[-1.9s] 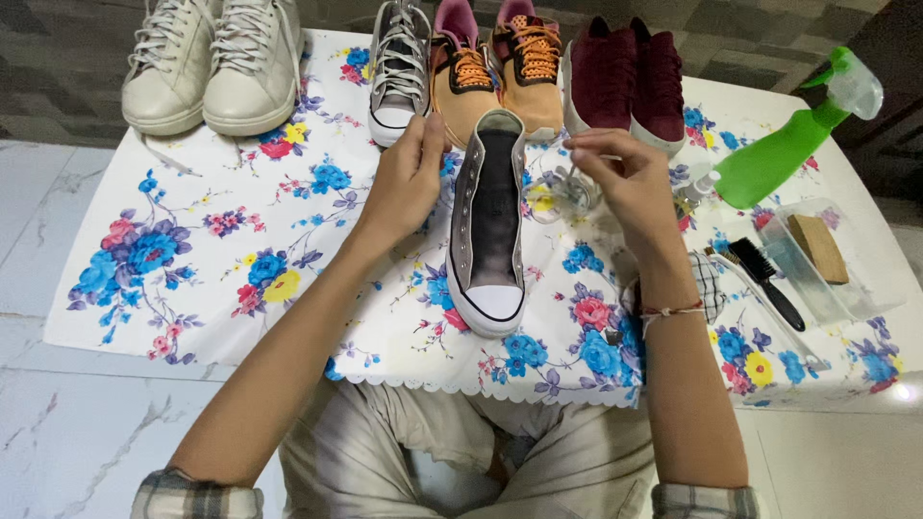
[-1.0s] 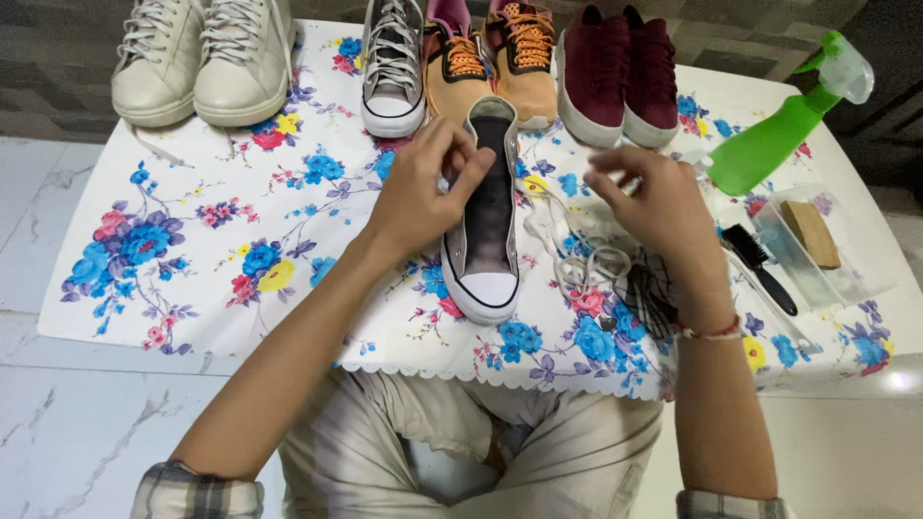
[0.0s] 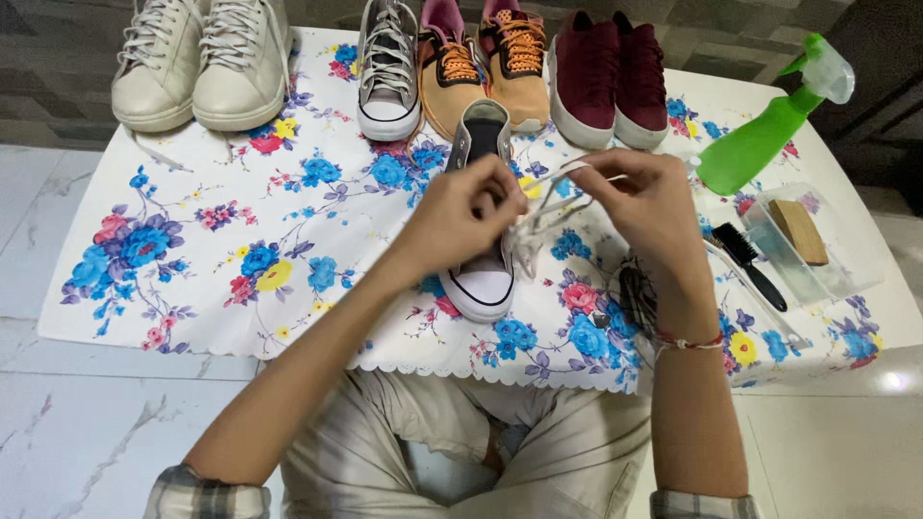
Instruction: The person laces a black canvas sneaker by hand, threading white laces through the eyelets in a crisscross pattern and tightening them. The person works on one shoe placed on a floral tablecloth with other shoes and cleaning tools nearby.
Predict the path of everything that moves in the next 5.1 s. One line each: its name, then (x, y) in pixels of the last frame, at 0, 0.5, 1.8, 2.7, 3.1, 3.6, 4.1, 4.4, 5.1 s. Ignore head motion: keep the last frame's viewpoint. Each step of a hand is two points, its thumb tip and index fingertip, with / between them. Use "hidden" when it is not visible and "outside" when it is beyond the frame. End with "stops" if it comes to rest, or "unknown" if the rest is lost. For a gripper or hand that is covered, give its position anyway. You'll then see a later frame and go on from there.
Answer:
white shoelace: (541, 213) (529, 202) (557, 228) (518, 239) (520, 231) (595, 169) (554, 217) (560, 216) (551, 225)
left hand: (521, 202)/(518, 196) (454, 119)/(452, 131) (546, 152)/(557, 155) (468, 160)/(481, 169) (472, 176)/(493, 160) (486, 202)/(511, 163) (474, 164)/(486, 164) (460, 129)/(470, 141) (441, 153)/(437, 175)
right hand: (572, 175)/(570, 166) (646, 123)/(654, 150) (581, 146)/(565, 137) (576, 232)/(563, 219) (529, 270)/(519, 254) (648, 87)/(649, 96) (566, 184)/(569, 164) (567, 181)/(566, 162) (553, 198)/(548, 186)

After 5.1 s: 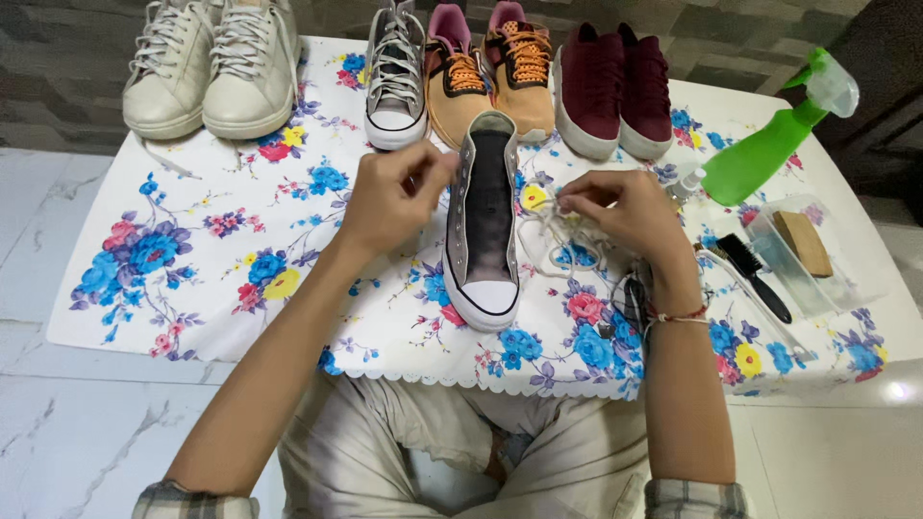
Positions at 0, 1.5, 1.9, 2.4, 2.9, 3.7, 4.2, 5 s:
white shoelace: (560, 234) (557, 234) (564, 225) (567, 228) (561, 229) (557, 230) (513, 258) (508, 257)
left hand: (452, 162)/(448, 184) (513, 274)/(503, 273) (529, 285)/(506, 274) (514, 274)/(510, 275) (505, 265)/(508, 266) (510, 259)/(503, 264) (427, 233)/(422, 237) (454, 243)/(473, 232)
right hand: (561, 207)/(556, 195) (538, 242)/(532, 238) (544, 261)/(536, 259) (535, 265)/(525, 264) (523, 266)/(518, 264) (517, 248)/(516, 260) (537, 252)/(529, 258) (539, 232)/(529, 255)

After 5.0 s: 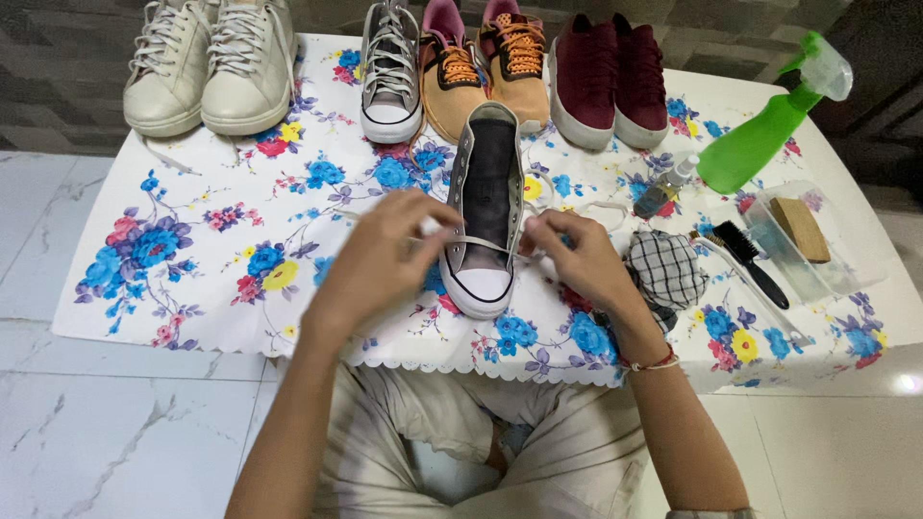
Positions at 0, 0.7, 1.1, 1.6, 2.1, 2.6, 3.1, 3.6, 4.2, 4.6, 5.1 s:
white shoelace: (498, 247) (498, 244) (470, 233) (455, 232) (426, 239) (480, 236) (460, 231) (455, 233) (449, 243) (475, 289) (471, 300)
left hand: (443, 233)/(461, 222) (474, 236)/(474, 235) (383, 206)/(387, 204) (353, 203)/(357, 204) (499, 257)/(493, 247) (469, 227)/(464, 231) (368, 204)/(367, 202) (375, 212)/(380, 233) (387, 196)/(386, 196) (498, 253)/(503, 243) (472, 218)/(468, 209)
right hand: (529, 222)/(519, 245) (523, 245)/(518, 254) (522, 244)/(520, 257) (524, 236)/(521, 252) (517, 222)/(516, 253) (523, 237)/(518, 247) (522, 236)/(519, 253) (546, 204)/(522, 243) (553, 199)/(539, 225) (545, 242)/(495, 241) (514, 210)/(508, 211)

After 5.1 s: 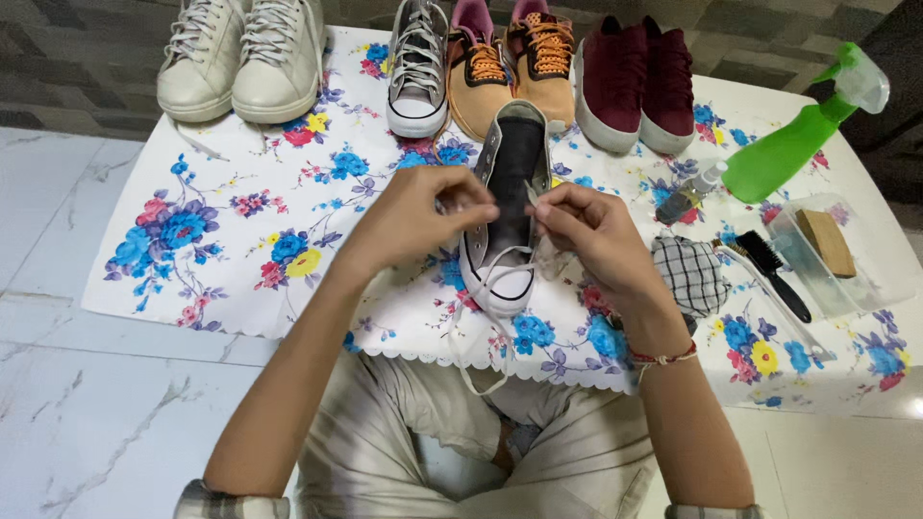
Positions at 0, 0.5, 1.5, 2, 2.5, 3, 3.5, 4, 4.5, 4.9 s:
white shoelace: (490, 296) (487, 295) (483, 308) (484, 307) (488, 297) (479, 277) (479, 268) (480, 265) (467, 237) (471, 240)
left hand: (496, 214)/(492, 204) (482, 232)/(470, 241) (463, 235)/(469, 242) (463, 243)/(476, 241) (458, 248)/(460, 243) (376, 169)/(376, 167) (424, 203)/(434, 184) (463, 236)/(463, 230) (352, 166)/(343, 160) (460, 214)/(465, 210)
right hand: (538, 208)/(530, 209) (508, 234)/(506, 225) (487, 246)/(488, 239) (486, 241)/(481, 240) (517, 202)/(532, 206) (538, 212)/(542, 225) (545, 211)/(551, 225) stops

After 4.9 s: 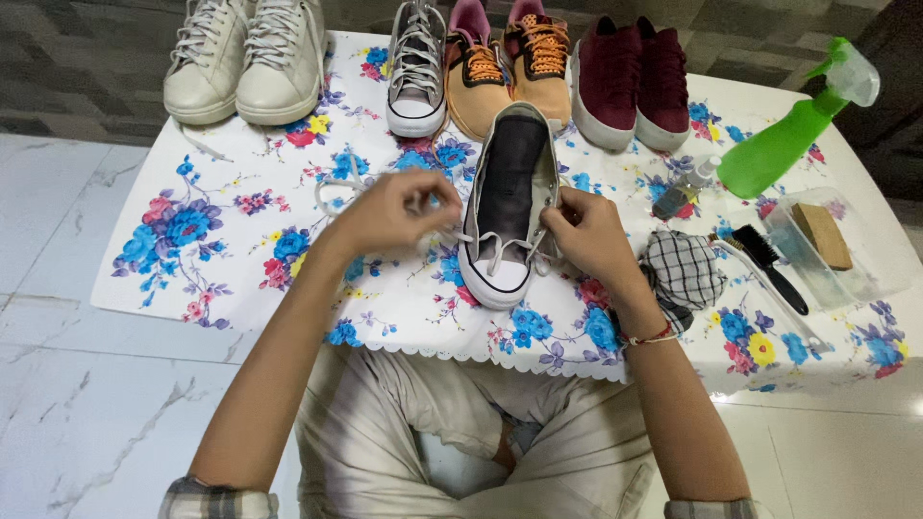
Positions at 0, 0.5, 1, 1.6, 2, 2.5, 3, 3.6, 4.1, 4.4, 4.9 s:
left hand: (457, 212)/(462, 209) (460, 229)/(462, 226) (412, 212)/(413, 205) (433, 214)/(448, 207) (464, 242)/(461, 240) (432, 229)/(416, 227) (408, 180)/(405, 195) (365, 156)/(355, 176) (320, 167)/(321, 163) (327, 168)/(307, 174) (364, 166)/(368, 165)
right hand: (549, 211)/(553, 227) (551, 214)/(555, 228) (554, 215)/(555, 229) (551, 213)/(554, 227) (551, 213)/(552, 225) (550, 214)/(552, 227) (577, 187)/(555, 205) (635, 170)/(621, 179) (576, 182)/(579, 186) (588, 178)/(587, 178) (578, 176)/(580, 170)

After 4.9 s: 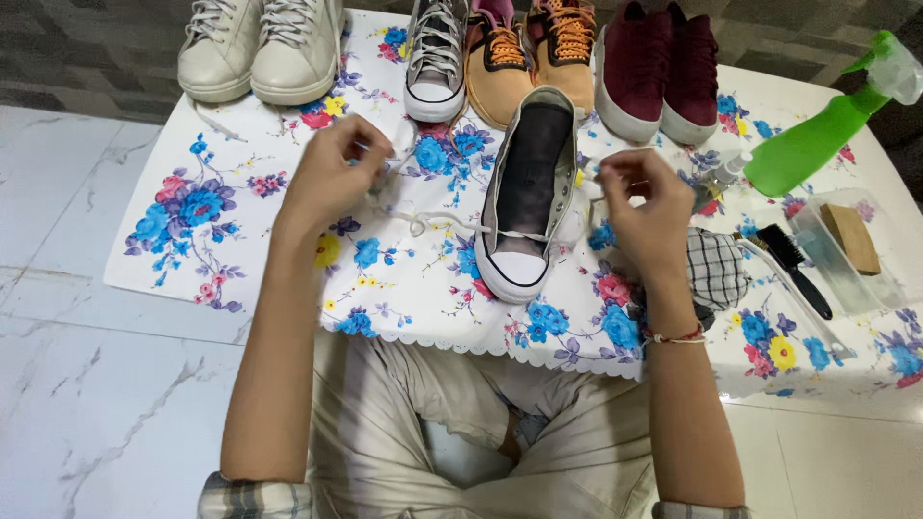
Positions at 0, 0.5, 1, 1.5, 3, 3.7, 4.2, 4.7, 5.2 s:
white shoelace: (469, 226) (469, 227) (476, 227) (529, 233) (529, 230) (516, 229) stops
left hand: (382, 150)/(386, 149) (372, 152)/(353, 160) (407, 137)/(401, 129) (537, 213)/(539, 210) (495, 163)/(479, 167) (515, 190)/(493, 188) (518, 197)/(490, 193) (521, 196)/(483, 193) (512, 190)/(486, 187)
right hand: (602, 168)/(604, 163) (597, 166)/(600, 179) (552, 223)/(559, 233) (568, 221)/(564, 234) (627, 191)/(617, 186) (578, 225)/(559, 211) (560, 221)/(554, 209) (587, 195)/(569, 196) (581, 209)/(563, 211)

